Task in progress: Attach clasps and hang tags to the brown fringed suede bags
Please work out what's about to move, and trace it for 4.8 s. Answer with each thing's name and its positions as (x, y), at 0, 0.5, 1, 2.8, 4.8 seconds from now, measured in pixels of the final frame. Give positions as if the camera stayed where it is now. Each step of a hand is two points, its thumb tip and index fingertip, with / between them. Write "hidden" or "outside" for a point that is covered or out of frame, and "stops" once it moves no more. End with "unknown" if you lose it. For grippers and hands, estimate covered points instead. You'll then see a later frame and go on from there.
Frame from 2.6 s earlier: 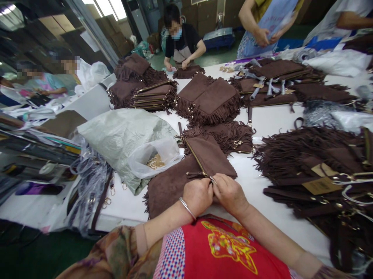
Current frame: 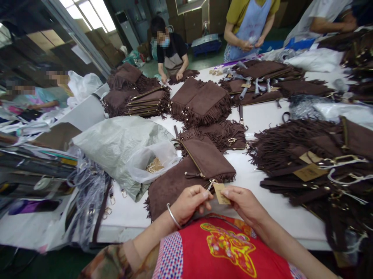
kraft hang tag with string: (221, 194) (213, 187) (207, 187) (320, 182) (320, 182)
brown fringed suede bag: (214, 133) (214, 133) (214, 133) (214, 133) (218, 149)
left hand: (209, 192)/(210, 199) (220, 225)/(229, 204) (213, 195)/(214, 204) (175, 169)/(177, 166) (183, 161)/(186, 159)
right hand: (221, 191)/(221, 197) (219, 187)/(213, 188) (232, 187)/(228, 174) unknown

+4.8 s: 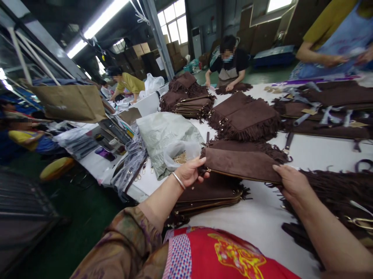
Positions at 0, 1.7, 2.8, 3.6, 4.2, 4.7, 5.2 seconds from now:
brown fringed suede bag: (242, 164) (241, 132) (231, 168) (243, 138) (249, 148) (247, 173) (246, 175)
brown fringed suede bag: hidden hidden (257, 191) (267, 194) stops
bunch of brown fringed bags: (248, 151) (255, 135) (278, 179) stops
left hand: (207, 159)/(209, 159) (228, 124)/(230, 127) (207, 177)/(208, 171) (236, 129)/(232, 132) (249, 116)/(261, 121) (240, 192)/(249, 175) (211, 169)/(211, 171)

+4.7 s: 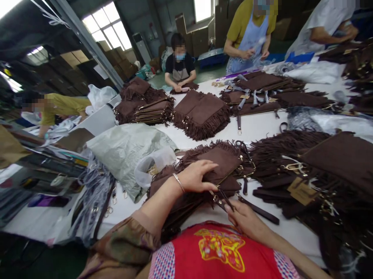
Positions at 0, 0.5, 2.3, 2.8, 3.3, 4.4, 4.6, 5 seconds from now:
kraft hang tag with string: hidden hidden hidden (192, 181) (204, 183) hidden hidden (236, 222)
left hand: (212, 184)/(215, 165) (183, 172)/(184, 173) unknown
right hand: (225, 205)/(224, 212) (227, 208)/(225, 212) (232, 219)/(229, 220) (211, 188)/(206, 181) (211, 184)/(207, 188) (231, 180)/(226, 184) (224, 186)/(223, 197) (233, 191)/(231, 207)

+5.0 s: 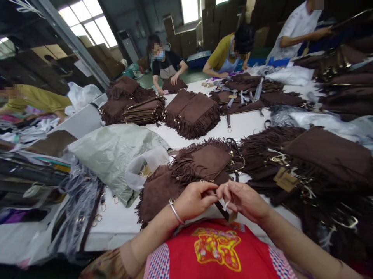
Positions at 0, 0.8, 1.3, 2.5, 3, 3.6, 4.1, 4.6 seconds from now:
kraft hang tag with string: (232, 214) hidden hidden hidden hidden hidden hidden (210, 205)
left hand: (216, 198)/(220, 189) (210, 185)/(207, 198) (224, 201)/(226, 198) (199, 189)/(201, 189) (199, 186)/(202, 185) (198, 186)/(201, 189) (189, 183)/(192, 184) (202, 199)/(200, 202)
right hand: (228, 184)/(227, 200) (239, 192)/(231, 195) (238, 177)/(228, 178) (227, 189)/(225, 193) (208, 182)/(209, 183) (204, 184)/(204, 185) (211, 183)/(208, 182) (206, 204)/(203, 202)

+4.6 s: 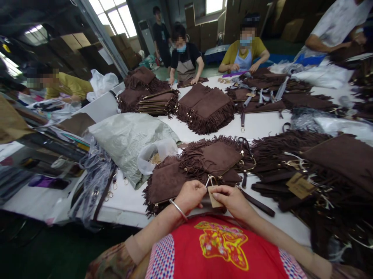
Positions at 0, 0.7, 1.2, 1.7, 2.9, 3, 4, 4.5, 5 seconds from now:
brown fringed suede bag: (217, 157) (217, 157) (217, 157) (217, 157) (322, 152) (347, 151) stops
kraft hang tag with string: (215, 197) (214, 196) (210, 185) (203, 190) (290, 186) stops
brown fringed suede bag: (232, 178) (232, 178) (232, 178) (232, 178) (232, 178) (232, 178) (218, 149) (203, 163) (207, 161)
left hand: (209, 189)/(206, 193) (206, 184)/(205, 189) (210, 200)/(217, 194) (212, 197)/(212, 213) (217, 197)/(219, 200) (207, 191)/(210, 193) (213, 187)/(215, 173) (194, 162)/(183, 155) (199, 168)/(196, 163)
right hand: (212, 195)/(209, 193) (209, 190)/(210, 193) (216, 188)/(209, 180) (232, 171)/(229, 174) unknown

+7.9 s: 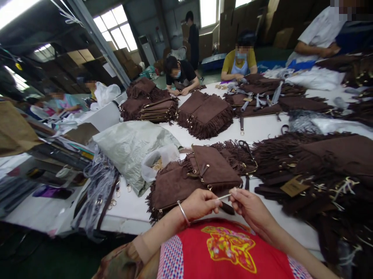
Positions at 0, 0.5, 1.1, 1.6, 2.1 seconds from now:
left hand: (224, 203)/(222, 209) (217, 214)/(221, 216) (208, 194)/(210, 198) (206, 189)/(210, 192) (209, 185)/(207, 191)
right hand: (231, 192)/(232, 200) (215, 207)/(209, 199) (221, 197)/(217, 199) (221, 189)/(222, 195) (216, 189)/(217, 195)

